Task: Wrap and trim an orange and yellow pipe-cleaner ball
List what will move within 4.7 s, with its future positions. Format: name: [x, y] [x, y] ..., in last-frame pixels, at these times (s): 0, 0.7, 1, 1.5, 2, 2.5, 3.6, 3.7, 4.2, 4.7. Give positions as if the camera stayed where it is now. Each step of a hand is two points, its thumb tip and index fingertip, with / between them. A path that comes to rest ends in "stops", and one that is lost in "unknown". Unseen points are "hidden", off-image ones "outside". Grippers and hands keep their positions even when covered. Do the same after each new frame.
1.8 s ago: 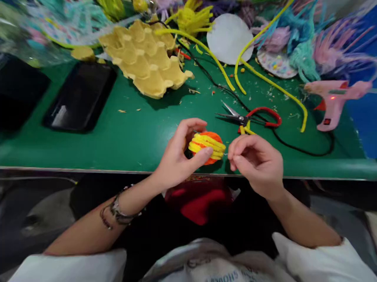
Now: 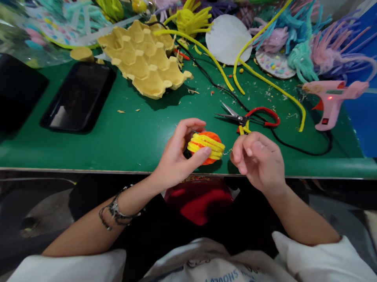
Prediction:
orange and yellow pipe-cleaner ball: [207, 147] [205, 150] [204, 151] [203, 151] [207, 152] [206, 152] [202, 143] [203, 143] [208, 151] [210, 155]
left hand: [212, 148]/[205, 127] [210, 145]/[208, 130] [209, 145]/[211, 134] [209, 145]/[210, 133] [213, 151]/[212, 134] [212, 148]/[213, 135] [208, 142]/[205, 124] [208, 142]/[207, 125] [201, 152]/[214, 130] [212, 159]/[223, 134]
right hand: [248, 140]/[247, 161] [220, 162]/[210, 158] [216, 165]/[211, 165] [219, 162]/[213, 164] [216, 161]/[215, 161] [217, 161]/[215, 163] [208, 166]/[215, 142] [208, 166]/[214, 144] [203, 165]/[210, 134] [207, 167]/[211, 141]

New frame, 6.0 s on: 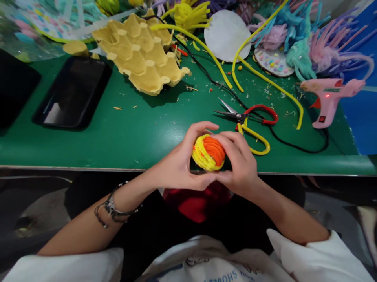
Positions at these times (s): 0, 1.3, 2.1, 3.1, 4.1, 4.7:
orange and yellow pipe-cleaner ball: [209, 152] [221, 144] [219, 145] [213, 149] [211, 151] [216, 150]
left hand: [216, 180]/[219, 130] [195, 126]/[195, 134] [189, 120]/[187, 144] [216, 162]/[224, 134] [207, 151]/[223, 129] [217, 170]/[218, 136]
right hand: [205, 164]/[208, 139] [209, 157]/[222, 131] [209, 158]/[220, 131] [206, 160]/[212, 137] [216, 163]/[202, 133] [219, 168]/[209, 134]

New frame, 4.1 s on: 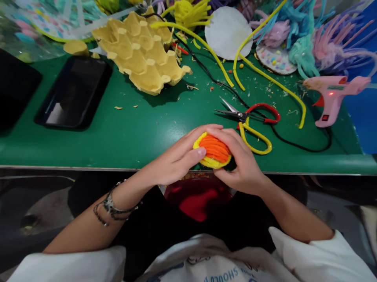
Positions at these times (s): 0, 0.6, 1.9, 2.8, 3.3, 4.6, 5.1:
orange and yellow pipe-cleaner ball: [213, 150] [217, 150] [220, 155] [216, 156] [212, 146] [210, 150] [213, 154]
left hand: [209, 150]/[224, 128] [218, 170]/[219, 135] [221, 181]/[228, 141] [220, 178]/[219, 143] [215, 164]/[215, 132] [225, 171]/[207, 138] [225, 182]/[215, 140]
right hand: [217, 162]/[203, 133] [220, 168]/[211, 133] [228, 168]/[214, 125] [226, 162]/[208, 129] [249, 130]/[233, 131] [233, 148]/[232, 150] [223, 158]/[225, 145]

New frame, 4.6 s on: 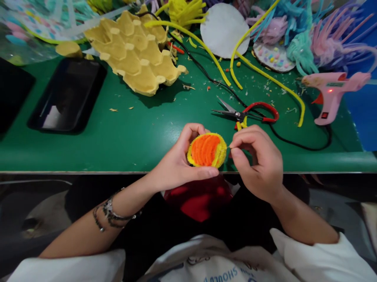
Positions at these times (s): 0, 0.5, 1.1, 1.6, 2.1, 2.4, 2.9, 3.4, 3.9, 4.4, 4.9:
orange and yellow pipe-cleaner ball: [207, 151] [210, 156] [210, 156] [209, 156] [209, 156] [205, 149] [213, 149] [196, 137] [198, 128] [193, 125] [195, 126]
scissors with red and yellow handles: [242, 116] [242, 116] [242, 116] [242, 116] [242, 116] [242, 116] [242, 116] [242, 116] [243, 116] [265, 96] [235, 131]
left hand: [223, 173]/[204, 139] [222, 185]/[212, 141] [221, 183]/[217, 141] [221, 183]/[215, 142] [220, 183]/[214, 141] [200, 155]/[213, 138] [215, 165]/[224, 134] [206, 143]/[197, 127] [201, 139]/[203, 122] [198, 132]/[200, 119] [200, 141]/[197, 104]
right hand: [230, 149]/[229, 152] [220, 159]/[221, 146] [221, 159]/[224, 147] [223, 160]/[224, 146] [224, 152]/[225, 146] [217, 170]/[214, 137] [211, 166]/[210, 135] [248, 135]/[257, 134] [261, 130]/[256, 115] [256, 119]/[253, 103] [225, 149]/[235, 135]

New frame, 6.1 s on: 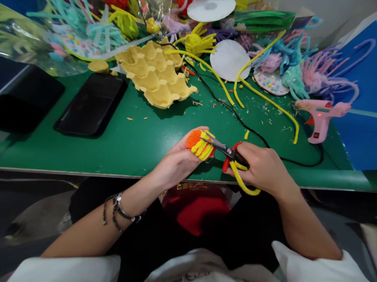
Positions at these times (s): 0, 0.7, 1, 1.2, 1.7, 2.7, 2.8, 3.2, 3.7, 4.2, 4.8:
scissors with red and yellow handles: [233, 155] [240, 150] [237, 156] [238, 156] [238, 157] [238, 160] [237, 161] [238, 159] [237, 159] [231, 160] [228, 158]
left hand: [201, 159]/[204, 119] [198, 156]/[196, 114] [200, 159]/[198, 122] [201, 161]/[200, 125] [199, 161]/[204, 127] [198, 168]/[207, 134] [198, 167]/[207, 135] [198, 163]/[204, 131] [202, 161]/[198, 126] [217, 160]/[197, 130] [214, 155]/[192, 133]
right hand: [224, 165]/[236, 160] [226, 167]/[242, 158] [228, 166]/[242, 163] [230, 165]/[244, 164] [236, 163]/[252, 164] [231, 168]/[246, 166] [232, 167]/[246, 166] [233, 166]/[248, 166] [228, 171]/[243, 167] [217, 173]/[234, 168] [216, 170]/[232, 163]

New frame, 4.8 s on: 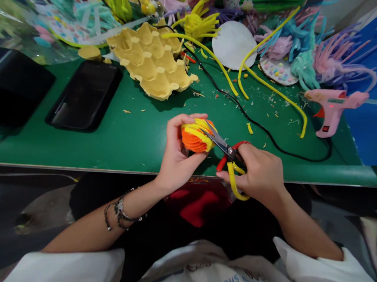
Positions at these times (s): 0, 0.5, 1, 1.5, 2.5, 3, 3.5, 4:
orange and yellow pipe-cleaner ball: [199, 136] [200, 136] [201, 135] [199, 120] [205, 113] [203, 113] [201, 113] [197, 112]
scissors with red and yellow handles: [232, 154] [233, 154] [232, 152] [234, 138] [236, 134] [235, 134] [235, 133] [239, 129]
left hand: [216, 150]/[193, 125] [215, 149]/[196, 124] [214, 150]/[198, 124] [220, 141]/[194, 106] [194, 98]/[206, 94] [192, 101]/[205, 94] [194, 99]/[204, 97] [182, 85]/[211, 101]
right hand: [218, 165]/[234, 158] [221, 161]/[241, 162] [212, 178]/[236, 157] [216, 159]/[238, 141] [220, 150]/[240, 140] [222, 144]/[240, 141] [223, 138]/[238, 139] [230, 137]/[238, 140]

